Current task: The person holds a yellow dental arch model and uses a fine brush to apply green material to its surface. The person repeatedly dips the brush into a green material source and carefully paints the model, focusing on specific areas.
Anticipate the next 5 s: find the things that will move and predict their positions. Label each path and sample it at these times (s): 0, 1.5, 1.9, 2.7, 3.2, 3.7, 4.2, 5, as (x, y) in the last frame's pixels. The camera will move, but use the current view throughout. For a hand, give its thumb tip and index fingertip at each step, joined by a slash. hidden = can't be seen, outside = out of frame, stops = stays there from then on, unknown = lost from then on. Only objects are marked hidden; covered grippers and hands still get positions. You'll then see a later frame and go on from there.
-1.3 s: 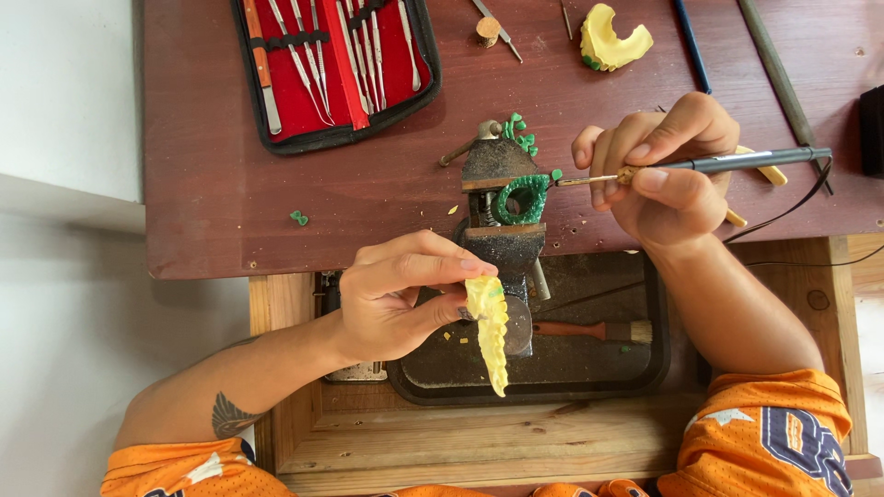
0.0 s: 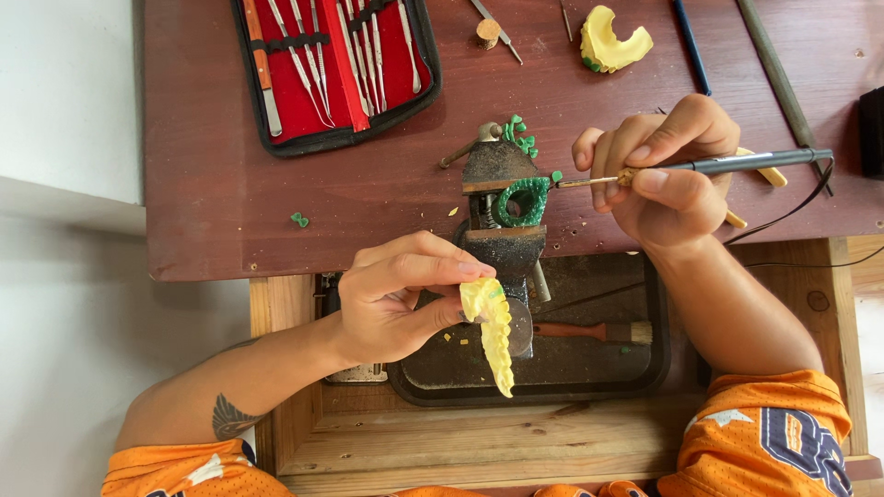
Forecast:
yellow dental arch model: (493, 326) (476, 290) (476, 288) (470, 271) (473, 267) (474, 264) (477, 263) (482, 260)
dark corded wax pen with fine metal tip: (698, 167) (650, 239) (637, 241) (622, 231) (626, 231) (628, 229) (632, 232) (637, 234)
left hand: (469, 304)/(472, 273) (450, 305)/(437, 283) (447, 305)/(428, 283) (436, 288)/(422, 265) (436, 285)/(425, 263) (438, 282)/(427, 260) (439, 280)/(428, 259) (443, 277)/(435, 252)
right hand: (639, 179)/(647, 165) (573, 256)/(581, 247) (538, 267)/(550, 256) (522, 250)/(535, 246) (525, 247)/(539, 244) (527, 242)/(543, 241) (529, 244)/(545, 242) (535, 241)/(551, 241)

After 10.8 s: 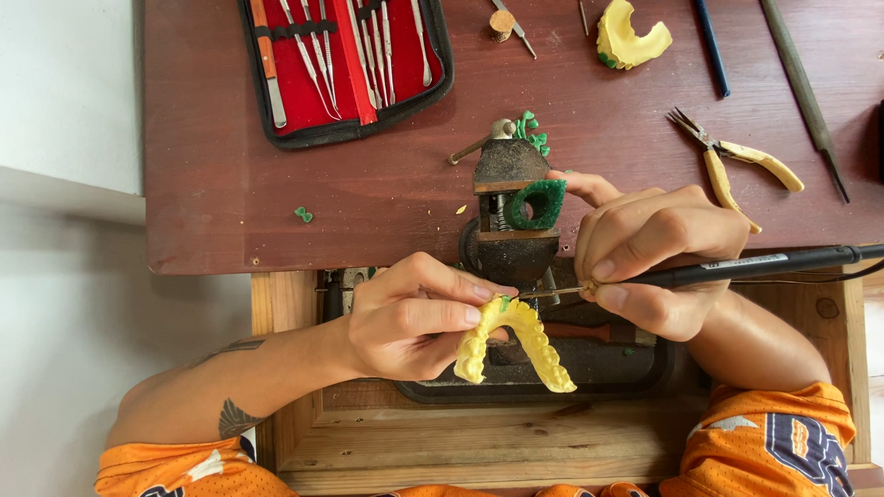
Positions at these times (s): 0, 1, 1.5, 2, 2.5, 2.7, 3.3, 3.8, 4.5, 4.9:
yellow dental arch model: (524, 322) (515, 326) (501, 324) (495, 315) (487, 314) (490, 320) (493, 331) stops
dark corded wax pen with fine metal tip: (704, 272) (706, 270) (731, 201) (723, 176) stops
left hand: (488, 334)/(475, 318) (485, 328)/(479, 297) (474, 307)/(482, 266) (469, 302)/(479, 251) (468, 303)/(475, 254) (472, 308)/(479, 258) (477, 319)/(482, 270) stops
right hand: (597, 287)/(609, 281) (607, 283)/(619, 274) (664, 209)/(675, 199) (664, 184)/(674, 171) (660, 178)/(670, 165) stops

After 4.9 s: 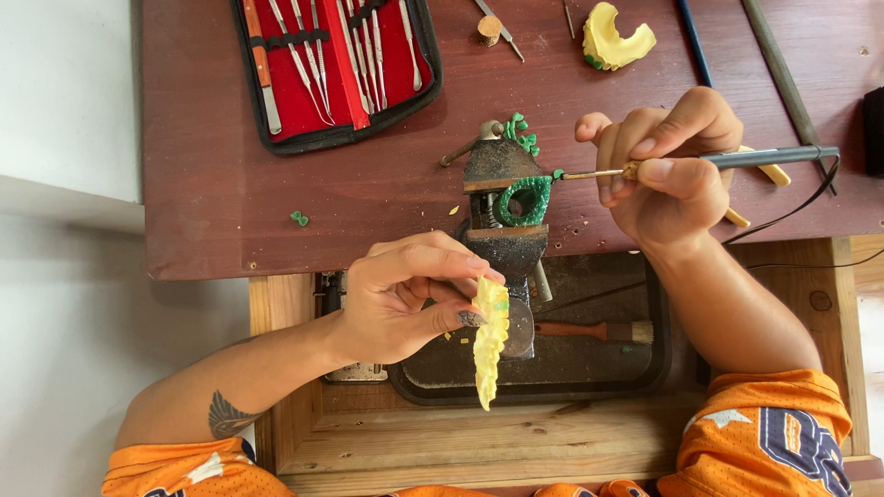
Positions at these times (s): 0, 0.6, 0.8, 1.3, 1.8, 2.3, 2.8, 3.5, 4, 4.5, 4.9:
yellow dental arch model: (489, 330) (488, 328) (488, 326) (492, 324) (503, 323) (505, 323) (509, 319) stops
dark corded wax pen with fine metal tip: (702, 162) (702, 162) (710, 164) (707, 274) (698, 280) (694, 273) stops
left hand: (472, 314)/(478, 268) (473, 314)/(478, 264) (469, 311)/(479, 261) (470, 311)/(478, 268) (469, 317)/(473, 278) (469, 317)/(473, 279) (467, 322)/(471, 284) (479, 323)/(467, 292) stops
right hand: (644, 169)/(653, 159) (644, 167)/(655, 157) (657, 176)/(661, 164) (608, 294)/(618, 279) (589, 292)/(604, 290) (587, 290)/(604, 285) stops

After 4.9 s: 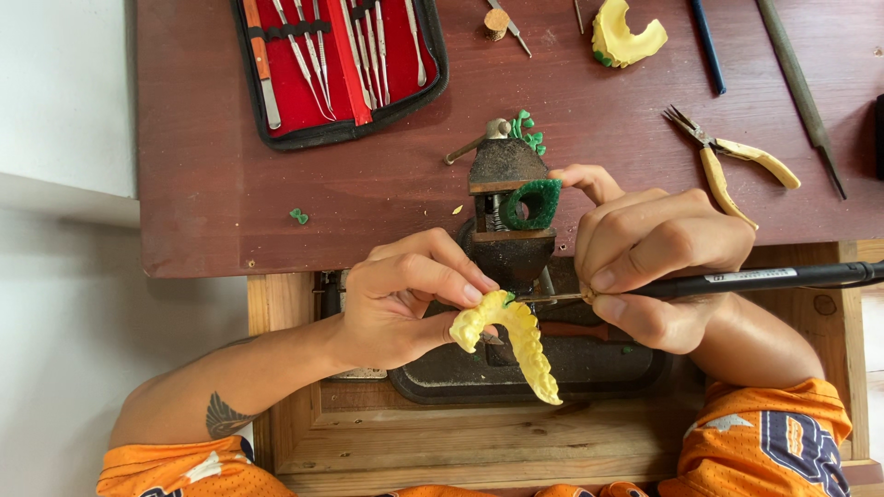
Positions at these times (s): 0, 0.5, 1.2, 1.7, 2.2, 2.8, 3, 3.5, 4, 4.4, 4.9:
dark corded wax pen with fine metal tip: (710, 283) (711, 282) (708, 282) (709, 284) (709, 283) (710, 282) (710, 283) (709, 282) (710, 281) (711, 282) (752, 214)
left hand: (478, 331)/(472, 299) (477, 329)/(471, 300) (475, 329)/(472, 303) (477, 333)/(474, 307) (477, 332)/(473, 307) (478, 331)/(473, 305) (478, 331)/(472, 305) (476, 334)/(472, 306) (475, 331)/(472, 305) (474, 331)/(470, 305) (473, 320)/(481, 281)
right hand: (593, 296)/(612, 294) (592, 293)/(613, 293) (592, 298)/(609, 298) (592, 297)/(611, 295) (596, 295)/(614, 293) (596, 299)/(612, 296) (597, 299)/(609, 296) (595, 295)/(612, 293) (595, 294)/(613, 293) (597, 297)/(610, 294) (658, 239)/(676, 221)

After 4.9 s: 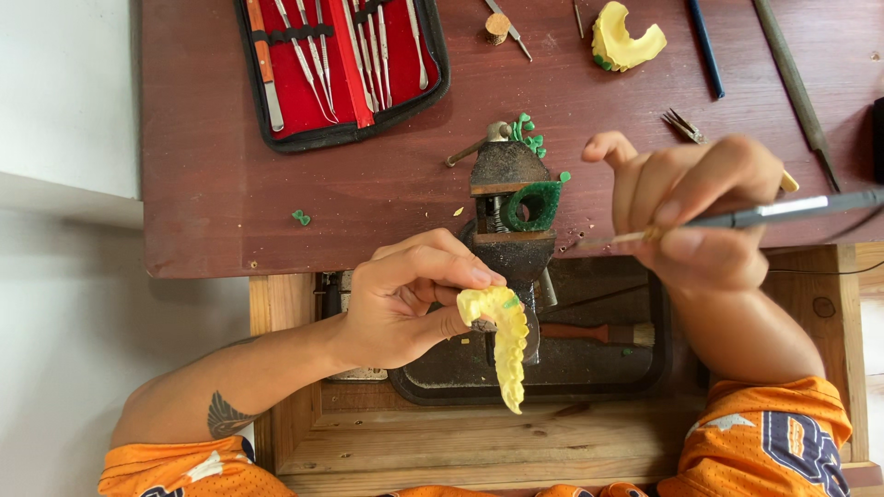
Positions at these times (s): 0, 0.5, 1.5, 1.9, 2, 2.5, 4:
yellow dental arch model: (508, 330) (504, 331) (489, 313) (487, 316) (487, 318) (480, 324) (482, 323)
dark corded wax pen with fine metal tip: (749, 217) (721, 177) stops
left hand: (474, 321)/(482, 282) (472, 320)/(477, 269) (464, 307)/(463, 262) (461, 306)/(451, 286) (457, 309)/(457, 293) (450, 325)/(487, 304) (428, 386)/(496, 303)
right hand: (657, 241)/(674, 223) (664, 195)/(673, 176) (654, 185)/(668, 170) stops

